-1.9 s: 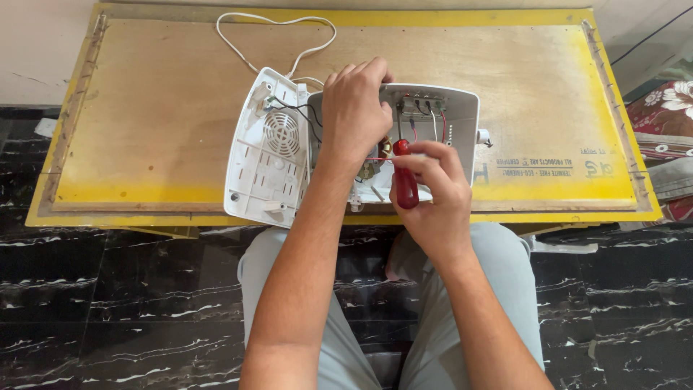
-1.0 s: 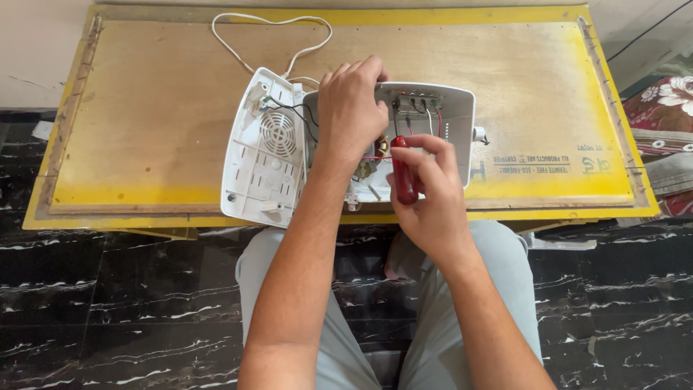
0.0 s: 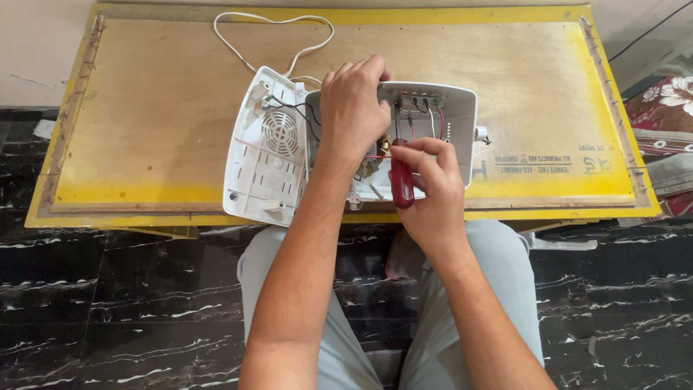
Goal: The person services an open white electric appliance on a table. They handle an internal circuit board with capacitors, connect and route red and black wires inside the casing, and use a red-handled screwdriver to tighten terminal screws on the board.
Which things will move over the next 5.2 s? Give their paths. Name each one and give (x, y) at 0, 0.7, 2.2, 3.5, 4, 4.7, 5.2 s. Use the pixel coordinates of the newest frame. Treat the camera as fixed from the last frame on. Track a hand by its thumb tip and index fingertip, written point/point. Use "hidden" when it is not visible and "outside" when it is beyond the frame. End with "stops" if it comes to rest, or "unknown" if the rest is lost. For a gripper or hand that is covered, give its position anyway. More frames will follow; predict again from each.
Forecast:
left hand: (382, 98)/(382, 81) (383, 99)/(381, 81) (385, 101)/(383, 80) (384, 100)/(384, 83) (380, 98)/(383, 85) (379, 79)/(383, 80) (380, 82)/(386, 84)
right hand: (397, 183)/(393, 148) (393, 160)/(417, 165) (393, 171)/(421, 152) (406, 166)/(400, 177) (416, 163)/(400, 167) (414, 163)/(402, 166) (412, 167)/(393, 167)

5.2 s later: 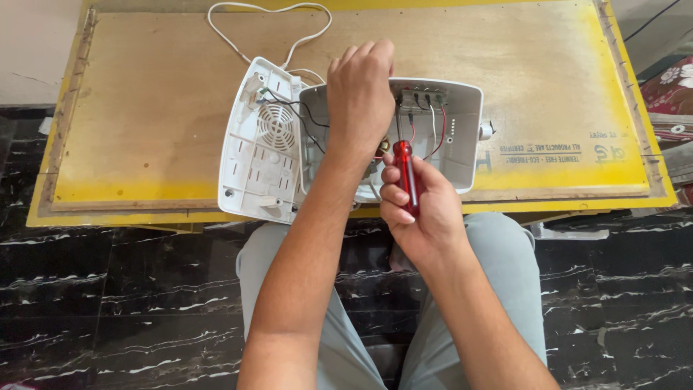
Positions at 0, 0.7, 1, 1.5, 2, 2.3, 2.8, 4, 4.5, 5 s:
red-handled screwdriver: (404, 163) (442, 143) (419, 145) (418, 145) (412, 151) stops
right hand: (413, 159)/(392, 160) (433, 152)/(458, 130) (411, 162)/(418, 139) (411, 160)/(419, 136) (420, 179)/(400, 153) (402, 178)/(401, 155) (406, 163)/(419, 135) (406, 158)/(423, 148) (402, 161)/(424, 138) (399, 165)/(417, 143)

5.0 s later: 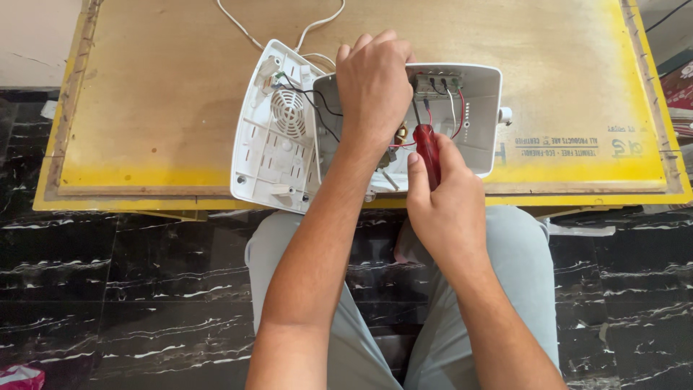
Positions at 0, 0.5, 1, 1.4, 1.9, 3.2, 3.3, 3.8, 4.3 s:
red-handled screwdriver: (427, 145) (427, 145) (431, 143) (519, 156) (508, 141) (502, 137) (501, 137) (490, 139) (486, 140)
left hand: (395, 64)/(405, 69) (396, 62)/(407, 68) (398, 62)/(408, 67) (406, 65)/(422, 61) (434, 66)/(427, 68) (431, 65)/(426, 64) (431, 64)/(426, 63) (425, 70)/(434, 66) (420, 75)/(433, 69)
right hand: (415, 155)/(433, 133) (414, 153)/(429, 133) (422, 150)/(428, 142) (525, 161)/(520, 147) (509, 146)/(511, 135) (502, 142)/(507, 133) (500, 144)/(508, 131) (484, 148)/(499, 131) (478, 151)/(495, 130)

